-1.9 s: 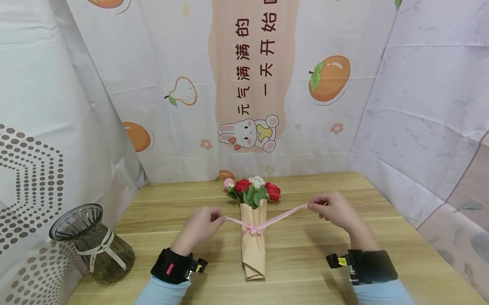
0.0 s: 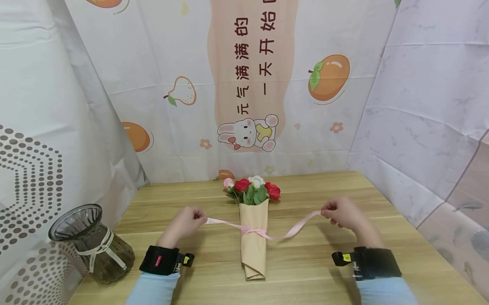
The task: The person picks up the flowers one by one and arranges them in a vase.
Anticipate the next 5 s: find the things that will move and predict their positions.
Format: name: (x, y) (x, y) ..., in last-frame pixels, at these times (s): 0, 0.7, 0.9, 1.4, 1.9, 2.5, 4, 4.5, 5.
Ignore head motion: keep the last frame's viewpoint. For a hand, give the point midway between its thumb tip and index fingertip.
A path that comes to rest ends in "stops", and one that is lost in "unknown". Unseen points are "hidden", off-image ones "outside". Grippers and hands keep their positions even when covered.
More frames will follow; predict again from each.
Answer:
left hand: (209, 222) (207, 225) (205, 219) (208, 212) (218, 213) (235, 223) (253, 239) stops
right hand: (328, 216) (330, 216) (332, 206) (329, 193) (314, 198) (290, 213) (266, 237) (266, 235) (263, 233)

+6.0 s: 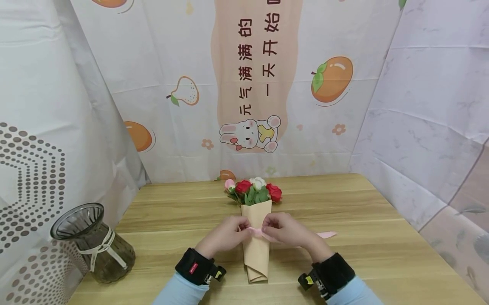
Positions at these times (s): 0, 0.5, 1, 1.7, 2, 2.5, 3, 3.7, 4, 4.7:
pink ribbon: (257, 231) (258, 231) (258, 231) (259, 235) (260, 235) (260, 239) (244, 237) (242, 242) stops
left hand: (255, 235) (252, 233) (247, 229) (241, 232) (233, 230) (221, 220) (207, 209) (184, 201) (176, 201) (164, 209)
right hand: (268, 233) (272, 230) (276, 225) (285, 225) (291, 222) (296, 217) (305, 214) (324, 207) (331, 206) (341, 210)

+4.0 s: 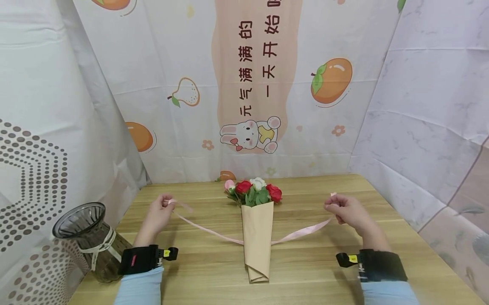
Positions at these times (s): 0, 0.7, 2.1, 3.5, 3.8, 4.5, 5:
left hand: (176, 201) (164, 209) (162, 214) (200, 198) (211, 202) (236, 211) (244, 218)
right hand: (331, 207) (341, 210) (358, 211) (311, 199) (303, 206) (287, 220) (277, 226)

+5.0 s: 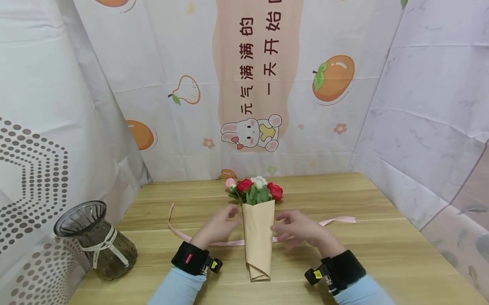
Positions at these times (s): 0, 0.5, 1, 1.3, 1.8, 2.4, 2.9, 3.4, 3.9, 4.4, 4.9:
left hand: (245, 216) (248, 219) (249, 220) (249, 220) (248, 219) (251, 215) (245, 216) (243, 220) (244, 214) (239, 211) (223, 217)
right hand: (278, 225) (274, 226) (270, 233) stops

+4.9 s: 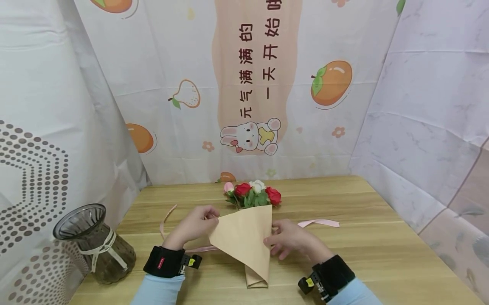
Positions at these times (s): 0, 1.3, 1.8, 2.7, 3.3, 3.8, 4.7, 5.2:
tan and green wrapping paper: (249, 242) (259, 246) (264, 249) (267, 249) (269, 249) (276, 250) (280, 252) (281, 252)
left hand: (222, 220) (244, 221) (255, 227) (261, 227) (258, 229) (257, 230) (256, 231) (249, 224)
right hand: (269, 237) (270, 216) (266, 222) (276, 223) (296, 220) (315, 231) (330, 250) (341, 235)

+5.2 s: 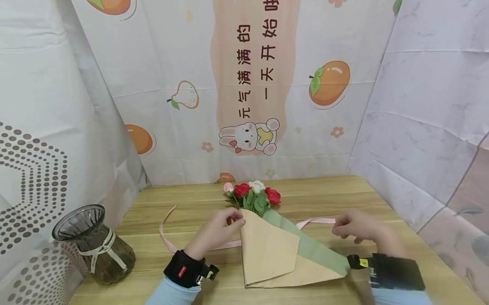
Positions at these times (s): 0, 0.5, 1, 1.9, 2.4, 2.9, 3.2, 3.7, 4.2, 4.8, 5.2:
left hand: (248, 223) (248, 212) (252, 213) (265, 220) (266, 222) (266, 224) (266, 224) (266, 222) (263, 217) (255, 214) (250, 213)
right hand: (340, 234) (324, 202) (304, 198) (285, 217) (282, 223) (282, 225) (282, 226) (282, 225) (284, 222) (283, 221) (279, 221)

